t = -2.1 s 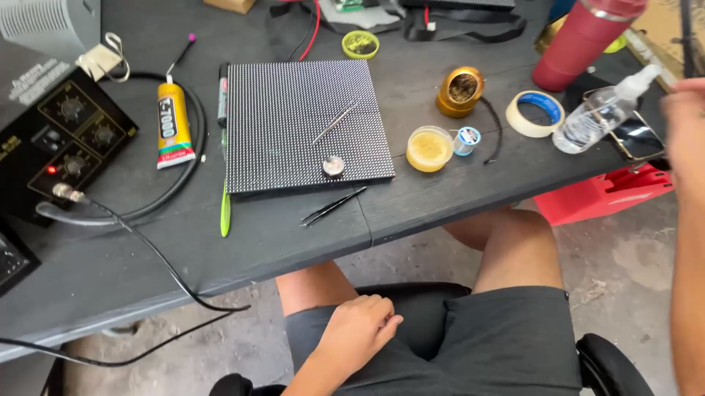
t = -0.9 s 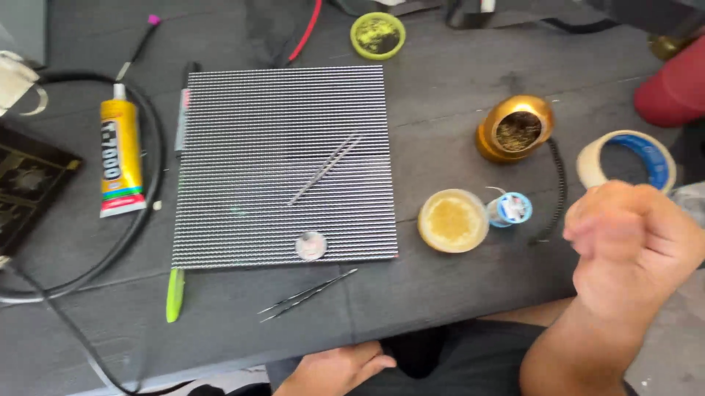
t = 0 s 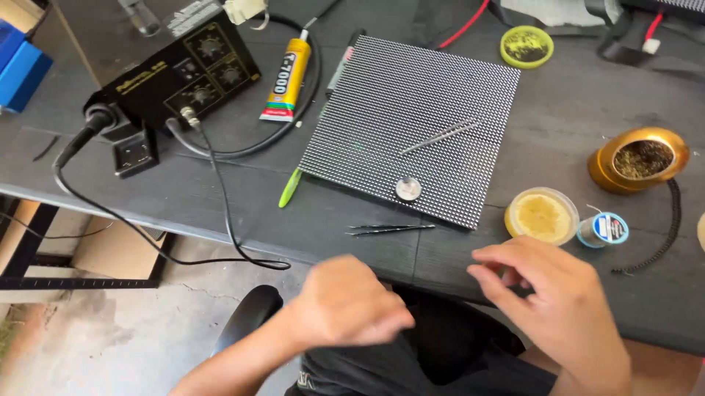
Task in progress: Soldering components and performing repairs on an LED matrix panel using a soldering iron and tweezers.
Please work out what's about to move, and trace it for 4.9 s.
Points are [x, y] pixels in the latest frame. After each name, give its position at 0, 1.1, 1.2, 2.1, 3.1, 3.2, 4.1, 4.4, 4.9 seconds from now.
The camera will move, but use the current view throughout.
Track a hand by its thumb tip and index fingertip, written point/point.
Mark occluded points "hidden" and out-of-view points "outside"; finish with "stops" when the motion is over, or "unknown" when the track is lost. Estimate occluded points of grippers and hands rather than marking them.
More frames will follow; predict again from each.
black-handled soldering iron: [88, 130] [70, 130] [63, 133] [693, 320] [564, 186] [558, 182] [551, 170] [554, 166] [542, 172]
small round spool with white and red label: [408, 189] [408, 189] [408, 189] [408, 189] [433, 193] [434, 195] [484, 215] [481, 213] [481, 205]
left hand: [410, 318]/[400, 309] [80, 135]/[50, 136] [50, 140]/[47, 128] [554, 334]/[520, 363] [424, 179]/[435, 187] [424, 183]/[434, 187] [479, 209]/[512, 193] [473, 208]/[507, 195] [479, 204]/[496, 188]
right hand: [474, 272]/[477, 264] [438, 254]/[436, 258] [441, 255]/[437, 259] [614, 306]/[586, 300] [526, 234]/[525, 218] [510, 235]/[522, 214] [511, 225]/[525, 216] [501, 226]/[530, 205] [504, 222]/[514, 213]

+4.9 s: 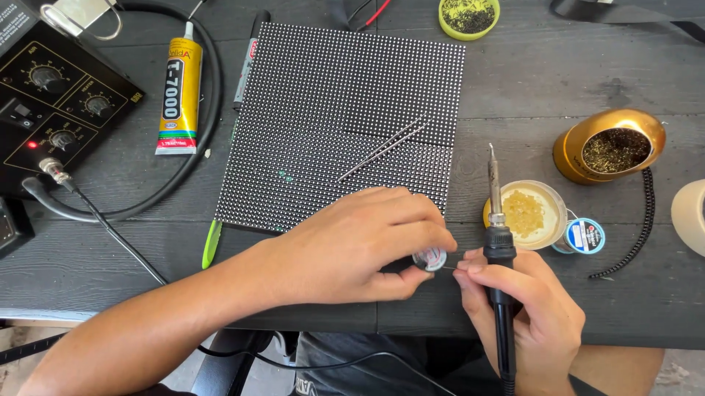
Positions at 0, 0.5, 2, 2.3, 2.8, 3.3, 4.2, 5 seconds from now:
black-handled soldering iron: [499, 251] [491, 243] [509, 254] [519, 261] [524, 261] [517, 255] [526, 267] [543, 257]
black curved tweezers: hidden hidden [359, 272] [362, 286] [345, 252] [150, 341] [145, 123] [117, 227]
small round spool with white and red label: [430, 259] [420, 221] stops
short thin piece of wire: [449, 268] [447, 256] [460, 268] [460, 277] [455, 272] [450, 267] [455, 278] [465, 270]
left hand: [427, 268]/[444, 247] [436, 266]/[439, 203] [339, 308]/[341, 296] [343, 345]/[370, 314] [422, 314]/[464, 276] outside/[166, 375] [186, 167]/[153, 149] [168, 252]/[130, 246]
right hand: [461, 276]/[471, 269] [459, 261]/[465, 259] [474, 278]/[482, 273] [475, 286]/[490, 283] [478, 286]/[490, 282] [470, 273]/[487, 274] [478, 293]/[495, 284] [494, 276]/[512, 273]

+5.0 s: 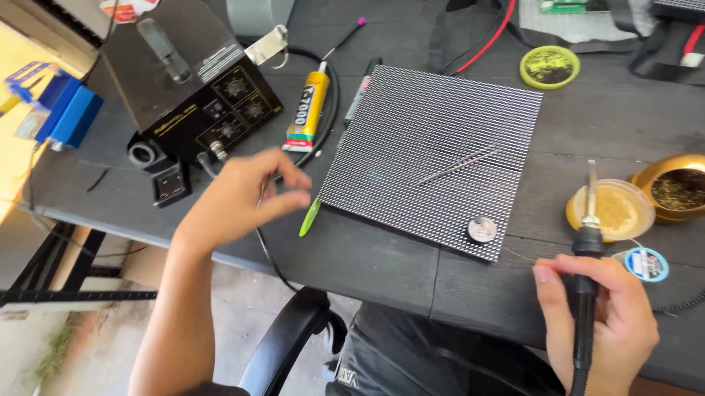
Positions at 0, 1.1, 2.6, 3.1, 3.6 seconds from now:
black-handled soldering iron: [588, 251] [607, 261] hidden hidden [632, 256]
black curved tweezers: [266, 187] [250, 63] hidden hidden [500, 215]
short thin piece of wire: [519, 256] hidden hidden hidden [590, 229]
left hand: [307, 199]/[288, 190] [277, 78]/[262, 76] unknown
right hand: [544, 264]/[560, 263] [557, 273]/[589, 272] unknown

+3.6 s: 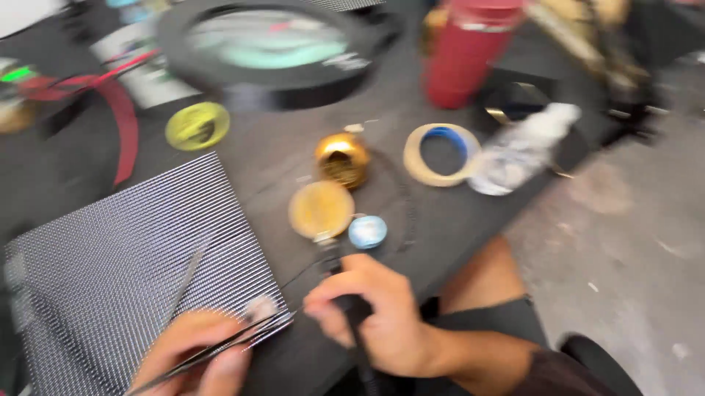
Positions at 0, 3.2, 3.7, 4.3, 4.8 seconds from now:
black-handled soldering iron: [336, 270] [302, 261] [302, 261] [302, 260] [291, 264]
black curved tweezers: [209, 352] hidden hidden [202, 328] [170, 371]
short thin piece of wire: [295, 277] hidden hidden hidden [253, 307]
right hand: [316, 309]/[316, 300] outside unknown

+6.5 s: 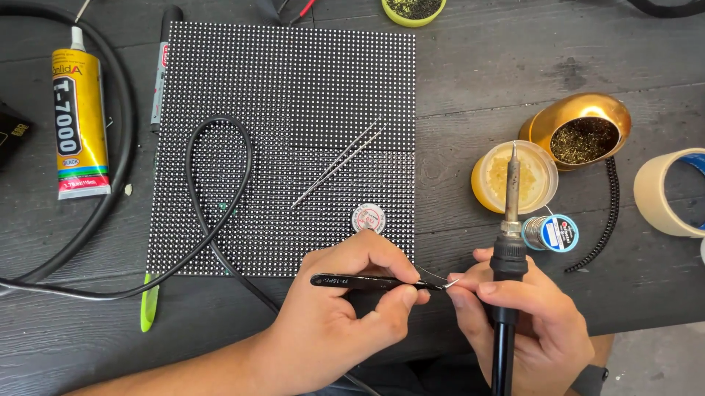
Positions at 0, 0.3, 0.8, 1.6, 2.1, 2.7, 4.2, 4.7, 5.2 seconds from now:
black-handled soldering iron: [508, 260] [513, 259] [510, 258] [516, 254] [517, 255] [546, 270] [560, 270] [557, 306] [551, 363]
black curved tweezers: [377, 283] [382, 289] [376, 279] [379, 283] [380, 284] [381, 275] [381, 229] [363, 205] [383, 249]
left hand: [409, 291]/[411, 282] [412, 298]/[416, 285] [406, 291]/[408, 278] [409, 293]/[413, 281] [410, 295]/[415, 283] [412, 284]/[412, 271] [408, 241]/[409, 228] [396, 220]/[394, 212] [411, 267]/[410, 253]
right hand: [457, 292]/[485, 293] [461, 297]/[488, 291] [458, 296]/[485, 289] [457, 294]/[495, 287] [459, 294]/[497, 287] [499, 309]/[523, 299] [588, 339]/[586, 335] unknown

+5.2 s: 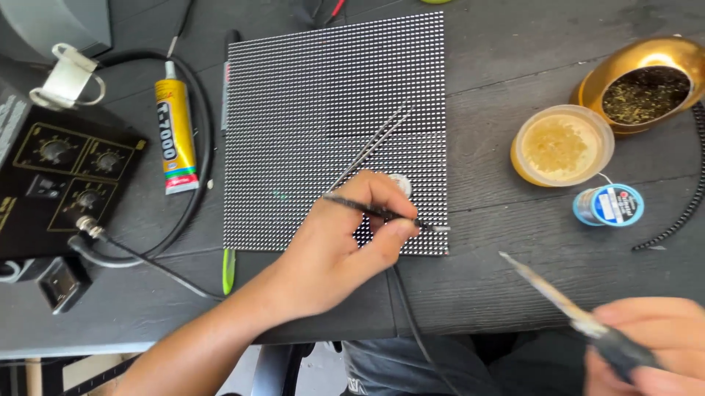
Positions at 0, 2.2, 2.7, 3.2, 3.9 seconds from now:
black-handled soldering iron: [611, 346] hidden hidden [593, 340] [518, 332]
black curved tweezers: [381, 213] [416, 305] [426, 334] [405, 284] [413, 247]
left hand: [405, 228]/[408, 217] [449, 280]/[456, 270] [453, 294]/[463, 288] [439, 275]/[449, 265] [436, 247]/[445, 239]

